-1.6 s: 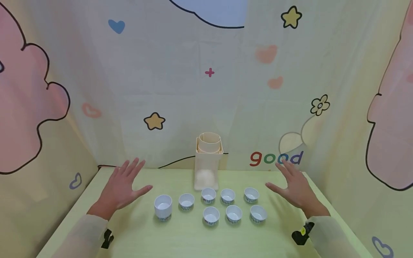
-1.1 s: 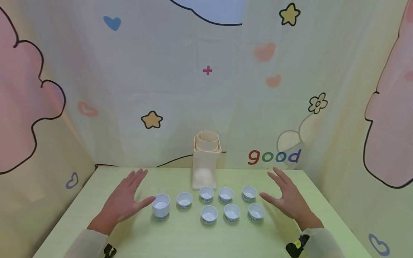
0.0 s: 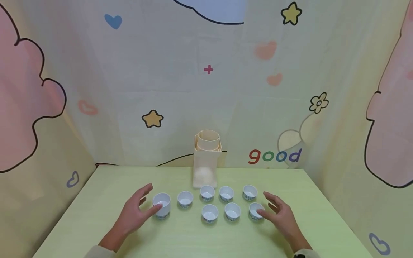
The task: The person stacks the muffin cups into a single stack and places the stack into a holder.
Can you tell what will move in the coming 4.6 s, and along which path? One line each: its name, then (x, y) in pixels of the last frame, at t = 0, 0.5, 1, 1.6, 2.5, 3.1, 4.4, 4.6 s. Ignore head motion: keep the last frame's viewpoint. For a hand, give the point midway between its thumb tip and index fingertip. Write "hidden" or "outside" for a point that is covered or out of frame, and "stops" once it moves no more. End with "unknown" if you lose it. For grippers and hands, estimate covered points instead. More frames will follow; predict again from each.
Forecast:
white muffin cup with blue pattern: (256, 211) (256, 211) (257, 211) (257, 212) (257, 211) (254, 208) (236, 198) (231, 196)
right hand: (259, 195) (255, 201) (254, 203) (253, 203) (254, 203) (251, 200) (235, 191) (231, 191)

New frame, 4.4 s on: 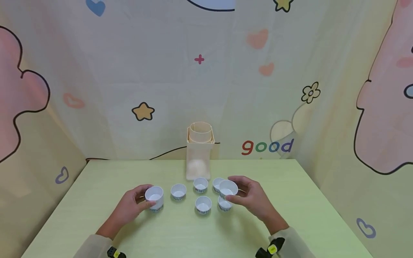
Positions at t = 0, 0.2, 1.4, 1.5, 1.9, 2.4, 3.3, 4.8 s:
white muffin cup with blue pattern: (228, 190) (223, 189) (200, 190) (198, 191) (189, 190) (179, 190) (165, 189) (154, 190)
right hand: (228, 184) (224, 183) (202, 185) (200, 185) (192, 186) (184, 184) (170, 184) (161, 184)

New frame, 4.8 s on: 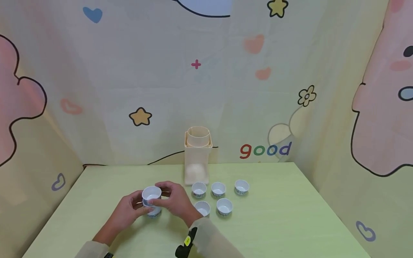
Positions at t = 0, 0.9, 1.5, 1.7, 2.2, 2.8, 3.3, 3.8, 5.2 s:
right hand: (158, 189) (158, 192) (158, 193) (158, 193) (158, 193) (170, 191) (188, 188) (212, 181) (240, 176)

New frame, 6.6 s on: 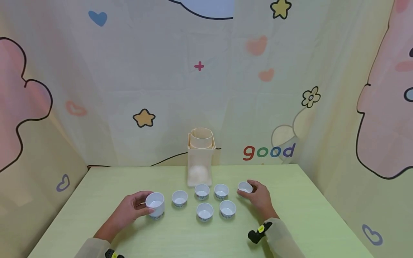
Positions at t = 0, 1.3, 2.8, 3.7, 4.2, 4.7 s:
white muffin cup with blue pattern: (245, 189) (240, 187) (213, 190) (189, 193) (177, 195) (166, 193)
right hand: (242, 182) (237, 180) (212, 183) (190, 187) (180, 189) (171, 187)

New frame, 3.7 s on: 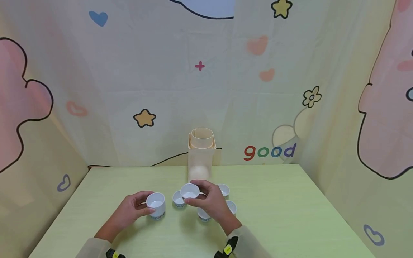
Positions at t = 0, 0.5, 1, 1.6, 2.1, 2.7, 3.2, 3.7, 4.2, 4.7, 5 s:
white muffin cup with blue pattern: (190, 193) (177, 195) (167, 193) (158, 194) (155, 198) (155, 200) stops
right hand: (191, 187) (181, 189) (172, 187) (164, 187) (161, 190) (161, 193) (161, 194) (163, 194) (175, 190) (197, 189) (208, 189)

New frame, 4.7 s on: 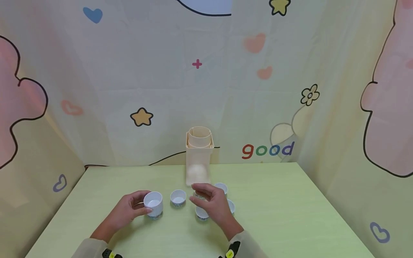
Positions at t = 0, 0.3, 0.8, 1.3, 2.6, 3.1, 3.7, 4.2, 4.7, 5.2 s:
white muffin cup with blue pattern: (229, 207) (229, 207) (229, 207) (229, 207) (227, 209) (226, 208) (220, 204) (212, 203) (202, 200) (188, 196)
right hand: (195, 188) (206, 188) (219, 190) (225, 194) (225, 202) (224, 200) (219, 197) (212, 196) (203, 193) (191, 191)

